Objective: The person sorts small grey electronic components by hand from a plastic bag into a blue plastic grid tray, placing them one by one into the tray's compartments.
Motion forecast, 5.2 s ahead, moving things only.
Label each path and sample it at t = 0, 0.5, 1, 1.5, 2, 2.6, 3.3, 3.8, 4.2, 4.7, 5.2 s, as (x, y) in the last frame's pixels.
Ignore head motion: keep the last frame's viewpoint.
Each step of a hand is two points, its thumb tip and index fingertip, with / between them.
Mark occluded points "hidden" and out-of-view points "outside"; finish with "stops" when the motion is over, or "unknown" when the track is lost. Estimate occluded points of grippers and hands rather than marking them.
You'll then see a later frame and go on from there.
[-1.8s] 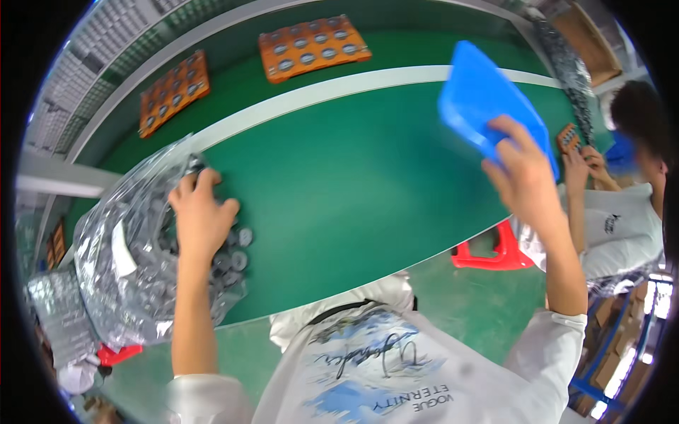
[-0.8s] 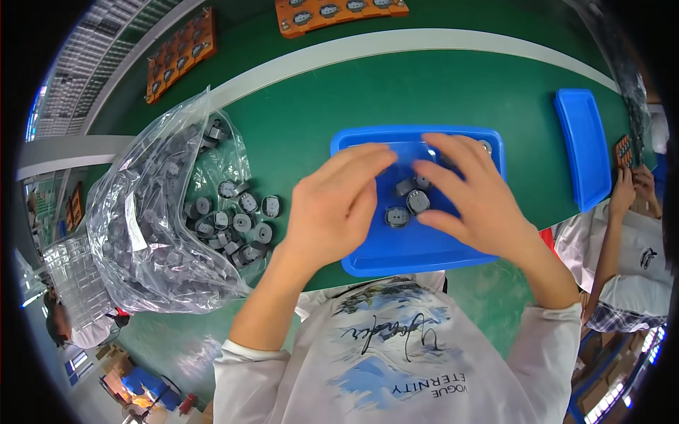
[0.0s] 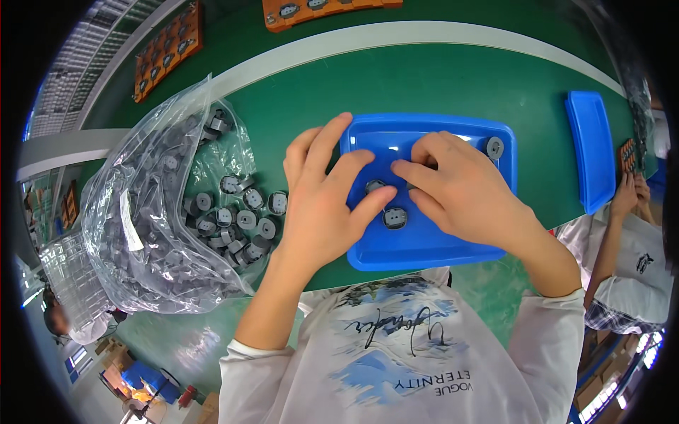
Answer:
small grey component: (375, 188) (373, 142) (373, 141) (383, 145) (381, 143) (377, 140) (369, 149) stops
small grey component: hidden hidden (409, 164) (402, 155) (399, 147) (394, 138) stops
small grey component: (395, 217) (395, 217) (395, 217) (392, 210) (380, 204) (380, 204) (363, 193) (382, 192) (372, 163) (372, 158) (375, 170)
small grey component: hidden hidden hidden hidden hidden hidden (411, 199) (401, 184) (402, 169) (393, 157) (399, 170)
left hand: (374, 194)/(367, 164) (369, 177)/(376, 147) (367, 158)/(362, 140) (395, 229)/(404, 212) (379, 160)/(391, 141) (372, 153)/(371, 136) (370, 211)/(380, 191) (367, 208)/(372, 191) (363, 179)/(362, 164) (365, 176)/(361, 165) (372, 192)/(369, 173)
right hand: (418, 192)/(405, 171) (426, 182)/(409, 165) (410, 178)/(414, 154) (413, 181)/(414, 156) (416, 187)/(435, 173) (416, 155)/(409, 149) (412, 210)/(404, 182) (419, 209)/(411, 180) (413, 191)/(412, 180) (414, 177)/(413, 167) (484, 201)/(486, 182)

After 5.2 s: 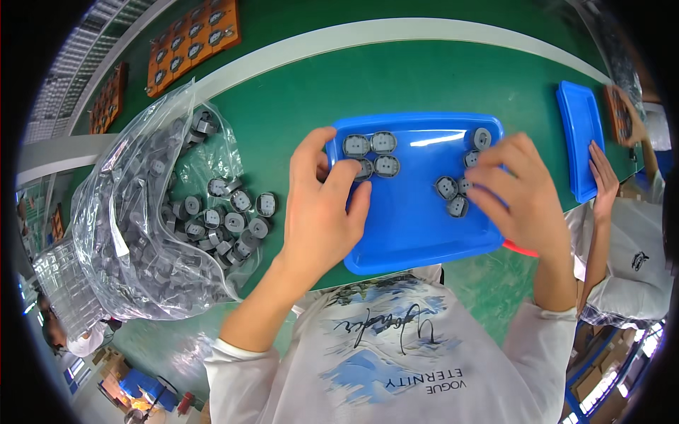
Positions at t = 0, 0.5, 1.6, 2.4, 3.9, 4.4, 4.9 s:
small grey component: (446, 188) (420, 204) (363, 202) (364, 195) stops
small grey component: (457, 207) (457, 213) (413, 212) (392, 191) stops
small grey component: (465, 185) (465, 185) (465, 185) (465, 185) (465, 185) (423, 221) (427, 210)
left hand: (360, 192)/(356, 172) (417, 264)/(428, 224) (357, 221)/(362, 213) (359, 213)/(361, 205) (360, 209)/(367, 189) (289, 204)/(283, 180) (281, 219)/(270, 201)
right hand: (474, 196)/(476, 177) (470, 221)/(471, 199) (419, 218)/(427, 208) (405, 208)/(401, 195) (448, 214)/(444, 169) (430, 229)/(435, 212) (431, 233)/(441, 223)

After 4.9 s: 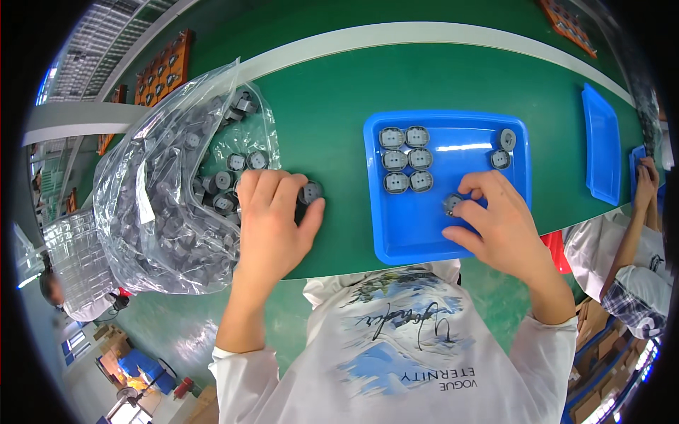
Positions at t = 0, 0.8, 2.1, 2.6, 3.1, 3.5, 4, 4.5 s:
small grey component: (310, 193) (335, 211) (395, 204) stops
small grey component: (453, 205) (450, 200) (420, 202) stops
small grey component: hidden hidden hidden (276, 204) (293, 212) (308, 218) (326, 226) (330, 217)
small grey component: (500, 159) (500, 159) hidden (479, 171) (490, 171) (483, 188) (467, 199) (466, 187)
left hand: (310, 203)/(302, 183) (332, 231)/(334, 217) (366, 219)/(371, 200) (299, 220)/(295, 207) (317, 198)/(309, 198) (336, 247)/(345, 232) (325, 245)/(331, 238) (331, 233)/(327, 216)
right hand: (455, 228)/(465, 218) (458, 218)/(460, 211) (469, 194)/(473, 178) (492, 200)/(490, 184) (504, 175)/(498, 158) (493, 198)/(490, 171) (481, 205)/(468, 182) (480, 199)/(466, 174)

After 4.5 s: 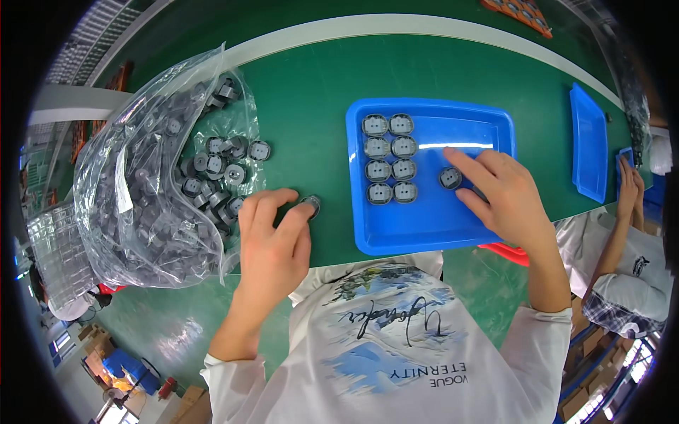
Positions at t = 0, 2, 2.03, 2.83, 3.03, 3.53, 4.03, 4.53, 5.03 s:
small grey component: (310, 207) (379, 215) stops
small grey component: (450, 178) (404, 214) stops
small grey component: (259, 151) (259, 151) (259, 151) (303, 172) (296, 175) (381, 151) (426, 126) stops
small grey component: hidden (478, 203) (477, 204) (523, 161) (513, 159) (529, 139) (447, 128) stops
left hand: (310, 225)/(307, 207) (326, 209)/(323, 190) (303, 196)/(298, 173) (300, 186)/(296, 161) (290, 191)/(291, 168) (358, 176)/(372, 160) (413, 143)/(416, 141) (413, 139)/(419, 133) (254, 185)/(245, 159)
right hand: (464, 192)/(450, 166) (436, 228)/(430, 208) (454, 217)/(452, 193) (522, 181)/(526, 160) (512, 167)/(522, 158) (528, 154)/(528, 145) (457, 145)/(454, 138) (448, 146)/(445, 138) (416, 127)/(397, 93)

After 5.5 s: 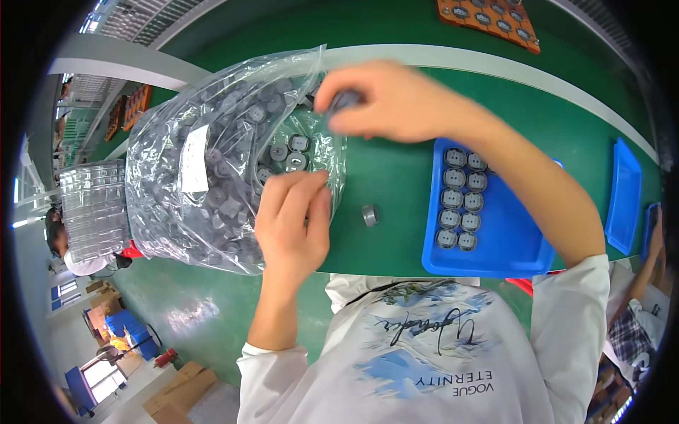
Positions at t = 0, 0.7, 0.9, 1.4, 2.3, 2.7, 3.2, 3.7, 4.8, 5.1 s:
small grey component: (370, 215) (389, 176) (373, 177) (362, 149) (377, 168) (381, 160) hidden hidden (524, 174) (524, 174)
small grey component: (344, 103) (565, 190) (561, 194) (563, 200) (562, 205) (552, 187) (538, 179) (536, 175) (541, 176) (541, 176)
small grey component: hidden hidden hidden hidden (361, 181) hidden hidden hidden (507, 221) (504, 215)
small grey component: hidden hidden hidden hidden (577, 226) (572, 208) (563, 182) (558, 175) (568, 205) (568, 212)
left hand: (323, 193)/(326, 173) (385, 198)/(390, 190) (370, 196)/(375, 187) (351, 172)/(355, 154) (369, 184)/(372, 163) (374, 172)/(379, 163) (516, 191)/(514, 189) (520, 186)/(523, 174) (487, 238)/(502, 216) (488, 235)/(503, 214)
right hand: (346, 121)/(325, 106) (566, 196)/(571, 183) (579, 203)/(581, 196) (560, 212)/(568, 194) (563, 218)/(566, 204) (557, 201)/(560, 194) (542, 196)/(544, 189) (538, 189)/(540, 184) (560, 221)/(570, 195) (559, 225)/(574, 203)

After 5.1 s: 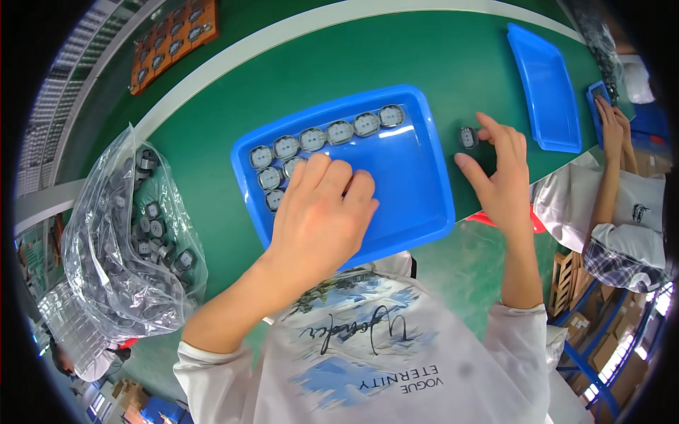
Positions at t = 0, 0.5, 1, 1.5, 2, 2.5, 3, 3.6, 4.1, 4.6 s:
clear plastic bag of components: (131, 241) (131, 241) (131, 241) (131, 241) (131, 241) (131, 241) (131, 241) (131, 241) (124, 246) (103, 271)
small grey component: (361, 184) (345, 178) (338, 164) (327, 160) (326, 158) (325, 161) (317, 161) stops
small grey component: (468, 138) (469, 144) (462, 139) (353, 167) (348, 151) stops
left hand: (361, 210)/(363, 181) (342, 201)/(350, 181) (335, 185)/(333, 169) (319, 178)/(322, 162) (318, 178)/(320, 155) (323, 179)/(315, 149) (289, 183)/(278, 150) (190, 229)/(162, 209) (184, 216)/(173, 222) (128, 201)/(122, 217)
right hand: (466, 156)/(474, 123) (471, 161)/(478, 138) (471, 154)/(471, 138) (372, 184)/(366, 172) (371, 166)/(362, 155) (366, 159)/(360, 129) (372, 170)/(361, 151) (396, 160)/(384, 145) (436, 207)/(435, 197) (216, 253)/(195, 247)

